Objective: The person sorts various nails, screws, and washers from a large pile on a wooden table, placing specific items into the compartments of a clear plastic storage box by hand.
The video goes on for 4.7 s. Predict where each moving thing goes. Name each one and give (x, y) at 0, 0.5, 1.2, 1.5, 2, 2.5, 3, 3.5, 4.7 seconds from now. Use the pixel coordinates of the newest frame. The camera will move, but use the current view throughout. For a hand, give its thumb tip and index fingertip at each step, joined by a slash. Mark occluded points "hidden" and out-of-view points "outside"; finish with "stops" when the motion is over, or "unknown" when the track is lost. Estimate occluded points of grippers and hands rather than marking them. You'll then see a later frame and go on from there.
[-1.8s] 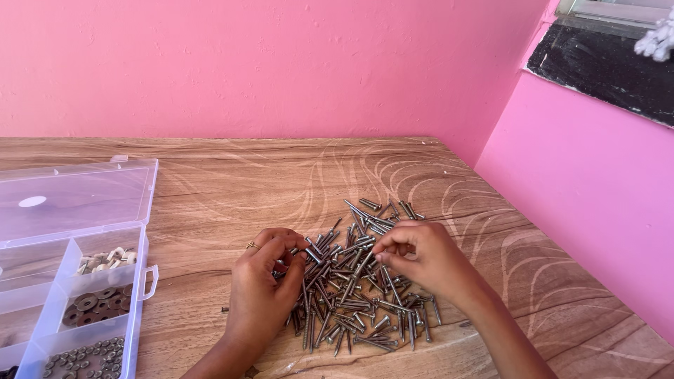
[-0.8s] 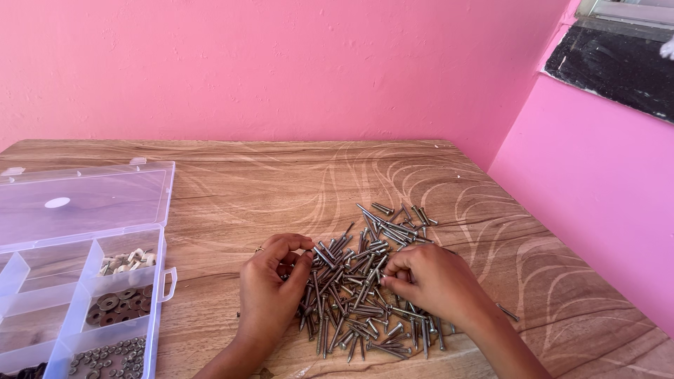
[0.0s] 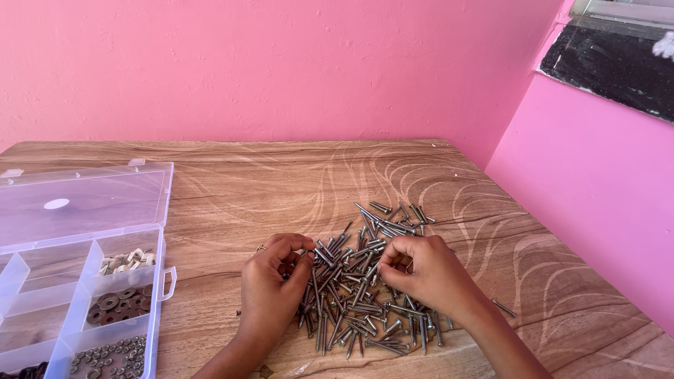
small black screw: hidden (318, 258) (335, 266) (336, 268) (317, 271) (58, 333) (5, 367) hidden outside
small black screw: (379, 265) (360, 257) (347, 269) (348, 272) (338, 274) (238, 331) (20, 364) hidden hidden
left hand: (308, 257)/(312, 250) (314, 257)/(320, 246) (329, 272)/(334, 266) (330, 272)/(335, 266) (311, 274)/(316, 264) (40, 341)/(45, 327) outside outside outside
right hand: (384, 271)/(384, 272) (372, 261)/(366, 250) (358, 275)/(355, 272) (356, 279)/(353, 274) (345, 281)/(341, 274) (249, 345)/(240, 323) (27, 373)/(18, 348) (74, 323)/(57, 338) (36, 377)/outside

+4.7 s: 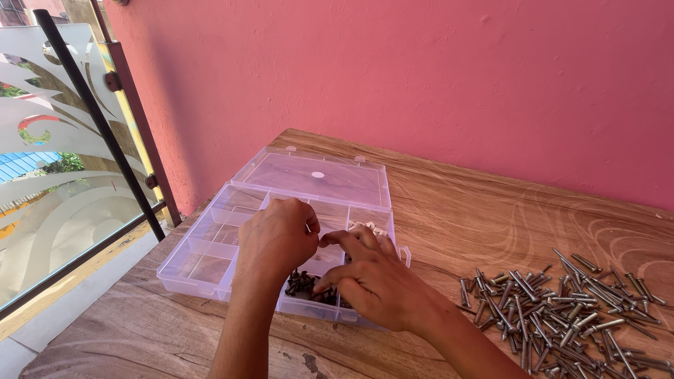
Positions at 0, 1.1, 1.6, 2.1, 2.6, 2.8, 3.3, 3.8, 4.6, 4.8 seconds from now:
small black screw: (310, 227) (310, 223) (317, 226) (326, 278) hidden hidden hidden hidden hidden hidden
left hand: (309, 237)/(312, 235) (308, 225)/(311, 227) (317, 227)/(320, 228) (324, 289)/(320, 273) (310, 278)/(308, 273) (319, 270)/(315, 255) (502, 270)/(500, 262) (473, 238)/(482, 239) (467, 240)/(479, 250) (468, 241)/(481, 253)
right hand: (345, 284)/(322, 295) (339, 271)/(334, 280) (357, 276)/(327, 275) (469, 306)/(442, 294) (583, 289)/(554, 283) (601, 278)/(582, 272) (612, 299)/(593, 287) (639, 312)/(615, 304) (580, 321)/(544, 307) (619, 305)/(585, 289)

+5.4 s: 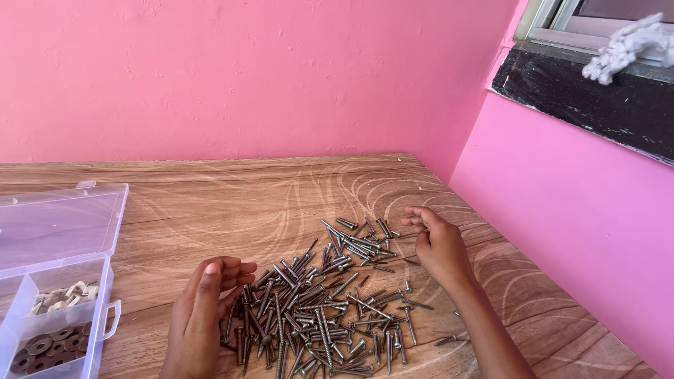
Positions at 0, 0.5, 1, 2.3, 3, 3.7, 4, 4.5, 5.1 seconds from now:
pile of metal screws and nails: (318, 303) (312, 310) (317, 308) (307, 321) stops
short thick bolt: hidden hidden hidden hidden hidden (256, 276) (261, 278) (266, 285) (273, 287)
left hand: (207, 264)/(239, 262) (219, 266)/(249, 268) (224, 266)/(247, 263) (232, 265)/(251, 272) (270, 298)/(269, 288) (258, 283)/(266, 276) (263, 285)/(264, 276) (272, 298)/(272, 282) (273, 300)/(271, 280)
right hand: (420, 227)/(405, 203) (356, 267)/(352, 251) (374, 244)/(383, 217) (353, 250)/(347, 244) (320, 298)/(325, 295) (345, 253)/(343, 249) (322, 275)/(318, 260) (324, 279)/(323, 272) (285, 302)/(282, 292)

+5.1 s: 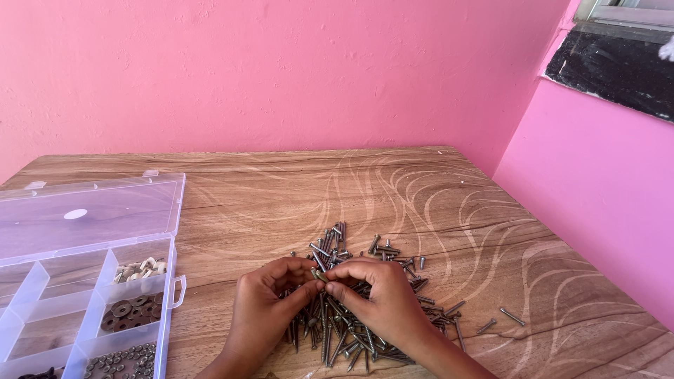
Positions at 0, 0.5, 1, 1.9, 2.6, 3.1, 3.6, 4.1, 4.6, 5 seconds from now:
short thick bolt: (316, 275) (317, 275) (318, 275) (131, 291) hidden hidden hidden (43, 347) stops
short thick bolt: (323, 277) (324, 275) (325, 275) (147, 296) (97, 321) (65, 337) (57, 338) (49, 340) stops
left hand: (316, 286)/(314, 268) (315, 288)/(316, 269) (317, 289)/(318, 268) (110, 287)/(109, 276) (35, 323)/(21, 311) (26, 322)/(16, 308) (124, 273)/(122, 264) (275, 299)/(289, 288) (267, 294)/(276, 285) (268, 306)/(280, 281)
right hand: (328, 289)/(326, 279) (330, 287)/(327, 277) (329, 289)/(328, 277) (151, 313)/(148, 300) (48, 337)/(43, 329) (67, 335)/(72, 327) (153, 282)/(146, 274) (329, 267)/(322, 257) (328, 285)/(316, 274) (320, 298)/(309, 290)

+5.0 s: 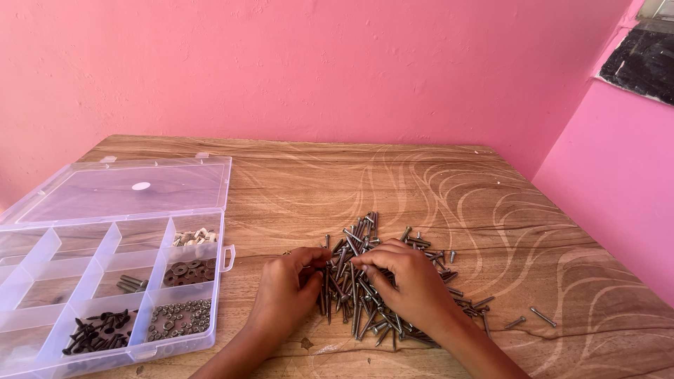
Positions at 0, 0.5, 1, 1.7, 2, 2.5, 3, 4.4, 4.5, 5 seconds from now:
short thick bolt: hidden hidden (321, 260) (306, 266) (321, 251) (336, 258) (338, 262) (271, 209) (214, 205) (122, 269)
short thick bolt: hidden hidden hidden hidden (348, 269) (341, 260) (345, 263) (342, 267) (336, 267) (189, 259)
left hand: (315, 275)/(326, 253) (318, 279)/(331, 269) (308, 270)/(315, 259) (313, 263)/(314, 255) (321, 262)/(322, 255) (334, 271)/(339, 265) (337, 273)/(344, 265) (270, 220)/(269, 203) (217, 218)/(215, 195) (119, 250)/(113, 263)
right hand: (363, 272)/(354, 264) (363, 275)/(353, 267) (357, 277)/(347, 271) (328, 309)/(328, 296) (349, 276)/(351, 266) (342, 280)/(346, 272) (350, 274)/(346, 256) (347, 278)/(345, 261) (342, 278)/(338, 259) (196, 271)/(194, 258)

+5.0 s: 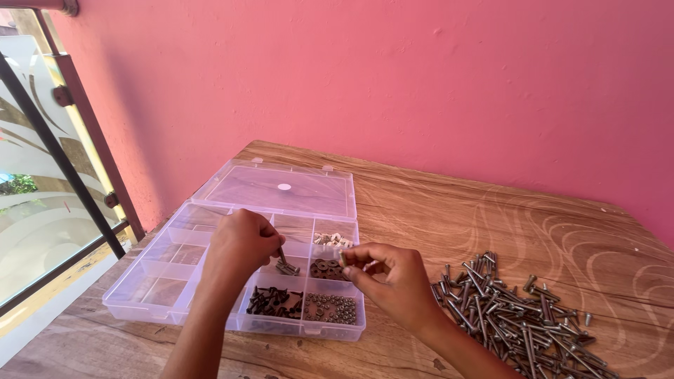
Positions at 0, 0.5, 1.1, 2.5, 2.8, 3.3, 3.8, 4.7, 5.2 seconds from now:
short thick bolt: (343, 260) (319, 255) (294, 250) (298, 260) stops
left hand: (282, 239)/(275, 249) (275, 258)/(272, 249) (271, 246)/(274, 243) (463, 274)/(461, 275) (465, 278)/(461, 275) (462, 279)/(462, 274) (453, 284)/(455, 272) (471, 292)/(483, 272) (473, 286)/(471, 277)
right hand: (347, 271)/(343, 259) (324, 265)/(319, 250) (305, 261)/(302, 252) (523, 286)/(516, 280) (525, 287)/(519, 278) (527, 289)/(522, 283) (536, 289)/(530, 281) (543, 281)/(539, 276) (534, 283)/(537, 277)

